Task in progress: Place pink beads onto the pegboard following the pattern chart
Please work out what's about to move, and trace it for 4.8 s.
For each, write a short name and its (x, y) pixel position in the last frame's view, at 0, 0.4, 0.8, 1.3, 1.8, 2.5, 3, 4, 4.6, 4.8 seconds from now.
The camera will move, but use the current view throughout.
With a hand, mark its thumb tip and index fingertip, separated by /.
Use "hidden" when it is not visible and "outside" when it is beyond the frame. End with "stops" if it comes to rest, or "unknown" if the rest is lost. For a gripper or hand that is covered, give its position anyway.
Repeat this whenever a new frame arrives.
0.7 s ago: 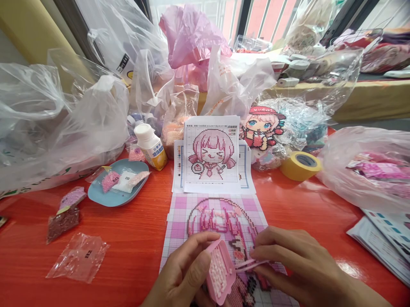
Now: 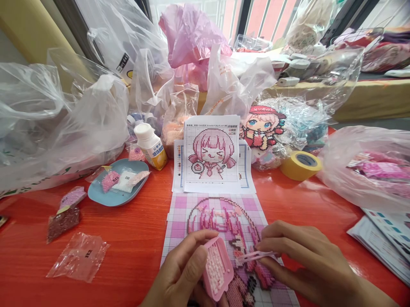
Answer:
pink bead tray: (217, 268) (210, 268) (208, 270) (207, 271) (211, 267) (217, 268) (218, 270) (214, 268) (206, 278) (206, 278)
pink tweezers: (256, 255) (255, 249) (254, 251) (254, 252) (254, 252) (250, 259) (248, 260) (257, 246) (255, 244) (255, 244)
left hand: (203, 243)/(215, 240) (195, 236)/(216, 240) (191, 237)/(214, 247) (193, 235)/(216, 246) (197, 237)/(217, 240) (207, 245)/(219, 235) (210, 248)/(221, 240) (200, 241)/(217, 241) (203, 239)/(222, 258) (204, 238)/(223, 258)
right hand: (262, 253)/(259, 253) (258, 248)/(255, 250) (257, 251)/(255, 253) (257, 250)/(253, 252) (256, 250)/(254, 252) (263, 256)/(252, 253) (260, 262)/(246, 255) (264, 247)/(258, 246) (258, 245)/(255, 244) (257, 244)/(255, 245)

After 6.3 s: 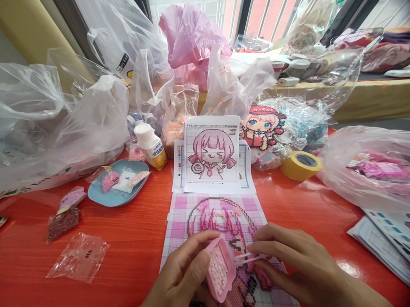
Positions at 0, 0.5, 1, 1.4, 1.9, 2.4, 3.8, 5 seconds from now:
pink tweezers: (252, 257) (248, 259) (251, 258) (249, 259) (257, 248) (254, 243) (253, 245) (248, 263)
left hand: (206, 248)/(218, 240) (208, 249)/(218, 241) (209, 251)/(219, 241) (208, 250)/(219, 240) (204, 245)/(217, 240) (198, 237)/(219, 244) (197, 238)/(218, 243) (205, 247)/(222, 243)
right hand: (262, 256)/(251, 252) (258, 261)/(245, 256) (259, 255)/(248, 252) (260, 256)/(250, 254) (265, 247)/(256, 247) (256, 243)/(254, 243) (255, 245)/(252, 245) (256, 261)/(245, 259)

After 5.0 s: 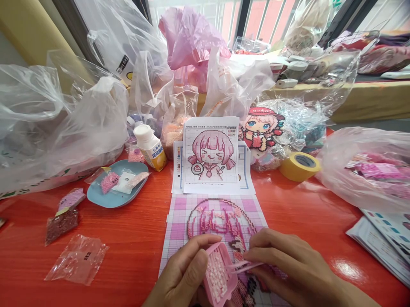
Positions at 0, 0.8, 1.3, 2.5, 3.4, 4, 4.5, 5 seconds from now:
pink bead tray: (220, 274) (220, 274) (220, 274) (212, 270) (203, 269) (197, 265) (198, 263) (191, 256)
pink tweezers: (247, 264) (247, 265) (249, 264) (254, 245) (254, 245) (260, 232) stops
left hand: (204, 249)/(222, 245) (204, 249)/(220, 245) (204, 248)/(220, 246) (196, 235)/(217, 243) (195, 233)/(214, 241) (195, 236)/(216, 238) (183, 227)/(211, 231) (180, 224)/(208, 228)
right hand: (256, 263)/(244, 260) (256, 264)/(244, 260) (256, 262)/(245, 260) (254, 243)/(254, 247) (254, 245)/(253, 247) (262, 233)/(259, 234) (260, 232)/(257, 233) (258, 230)/(256, 231)

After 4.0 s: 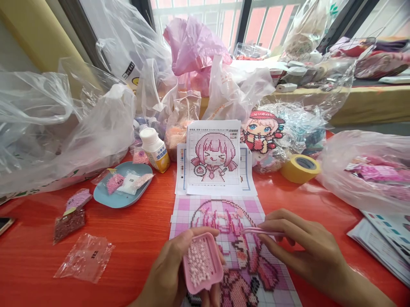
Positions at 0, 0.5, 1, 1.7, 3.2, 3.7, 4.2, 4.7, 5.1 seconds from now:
pink bead tray: (202, 262) (203, 260) (197, 254) (198, 262) (202, 263) (204, 266) (194, 249) (200, 257) (200, 252)
left hand: (200, 234)/(221, 237) (189, 225)/(216, 230) (186, 223)/(213, 227) (191, 230)/(218, 231) (193, 229)/(219, 234) (188, 226)/(217, 230) (187, 220)/(214, 225) stops

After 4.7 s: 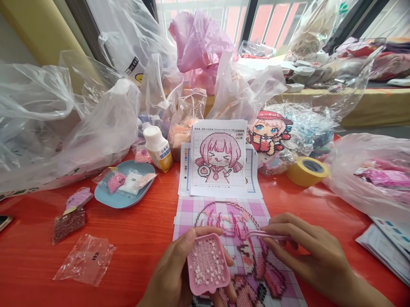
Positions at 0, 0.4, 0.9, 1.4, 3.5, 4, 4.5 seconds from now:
pink bead tray: (208, 263) (208, 258) (214, 258) (211, 252) hidden (213, 252) (215, 267)
pink tweezers: (266, 235) (267, 235) (266, 235) (266, 235) (277, 252) (264, 237) (262, 240)
left hand: (194, 224)/(221, 230) (193, 225)/(224, 229) (197, 227)/(226, 225) (193, 221)/(222, 220) unknown
right hand: (269, 235)/(264, 235) (269, 235)/(264, 234) (268, 237)/(264, 235) (269, 237)/(265, 234) (289, 248)/(282, 248) (271, 238)/(266, 239) (267, 241)/(265, 241)

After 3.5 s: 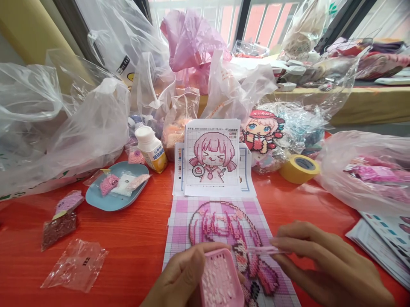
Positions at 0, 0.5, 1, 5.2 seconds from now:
pink bead tray: hidden (204, 253) (208, 268) hidden
pink tweezers: (268, 251) (257, 236) (255, 239) (255, 267)
right hand: (279, 247)/(274, 247) (264, 237)/(260, 238) (261, 240)/(258, 240) (272, 265)/(262, 263)

